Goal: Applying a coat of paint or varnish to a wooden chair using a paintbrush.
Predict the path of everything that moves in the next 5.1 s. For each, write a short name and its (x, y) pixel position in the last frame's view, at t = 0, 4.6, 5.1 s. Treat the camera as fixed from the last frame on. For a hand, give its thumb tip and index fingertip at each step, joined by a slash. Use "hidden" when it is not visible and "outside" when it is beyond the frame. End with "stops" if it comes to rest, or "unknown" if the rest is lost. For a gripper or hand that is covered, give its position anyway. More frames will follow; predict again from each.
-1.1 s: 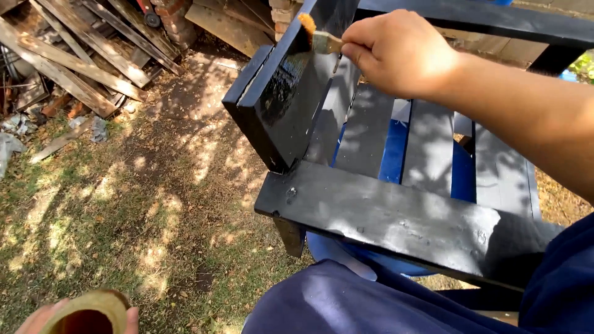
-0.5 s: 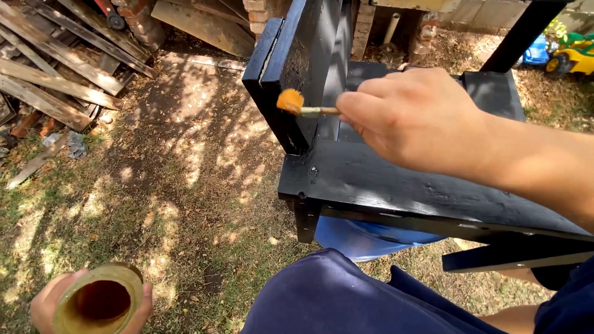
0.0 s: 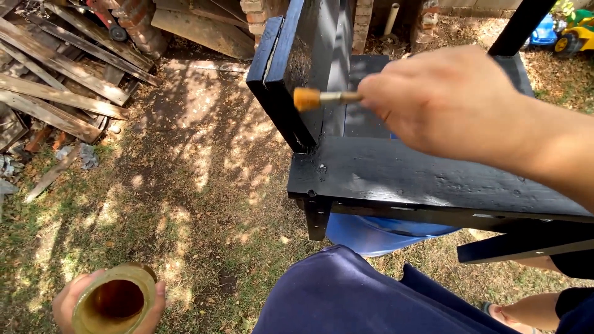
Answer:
wooden-handled paintbrush: (336, 96) (346, 31) outside
right hand: (372, 100)/(381, 102) (360, 28)/(364, 34) outside

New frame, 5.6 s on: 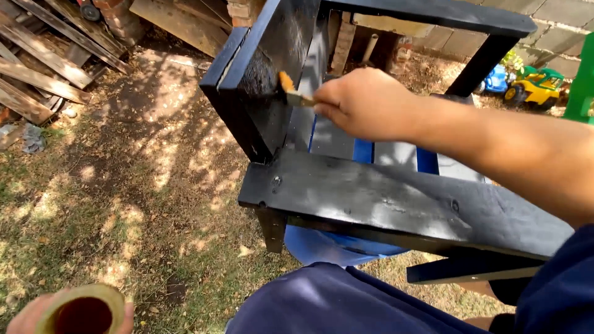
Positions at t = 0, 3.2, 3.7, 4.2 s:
wooden-handled paintbrush: (302, 99) hidden hidden (227, 299)
glass jar of varnish: (84, 313) (135, 306) (143, 302) (160, 291)
left hand: (134, 300)/(102, 281) (124, 274)/(114, 267) (134, 271)/(125, 265) (172, 273)/(141, 252)

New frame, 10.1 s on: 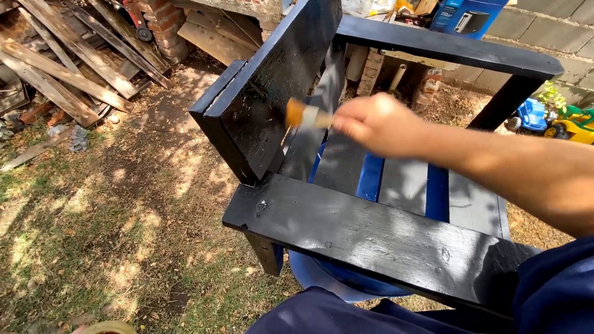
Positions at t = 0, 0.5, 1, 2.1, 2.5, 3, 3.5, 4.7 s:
wooden-handled paintbrush: (316, 118) (288, 171) (315, 119) (281, 165) (299, 167) (292, 171) (295, 131) (262, 181)
glass jar of varnish: hidden (117, 328) (115, 330) (115, 325) outside outside outside (88, 313)
right hand: (338, 118)/(342, 129) (315, 175)/(321, 176) (336, 134)/(334, 143) (318, 177)/(326, 183) (335, 166)/(343, 169) (322, 179)/(333, 181) (318, 138)/(327, 145) (299, 198)/(294, 187)

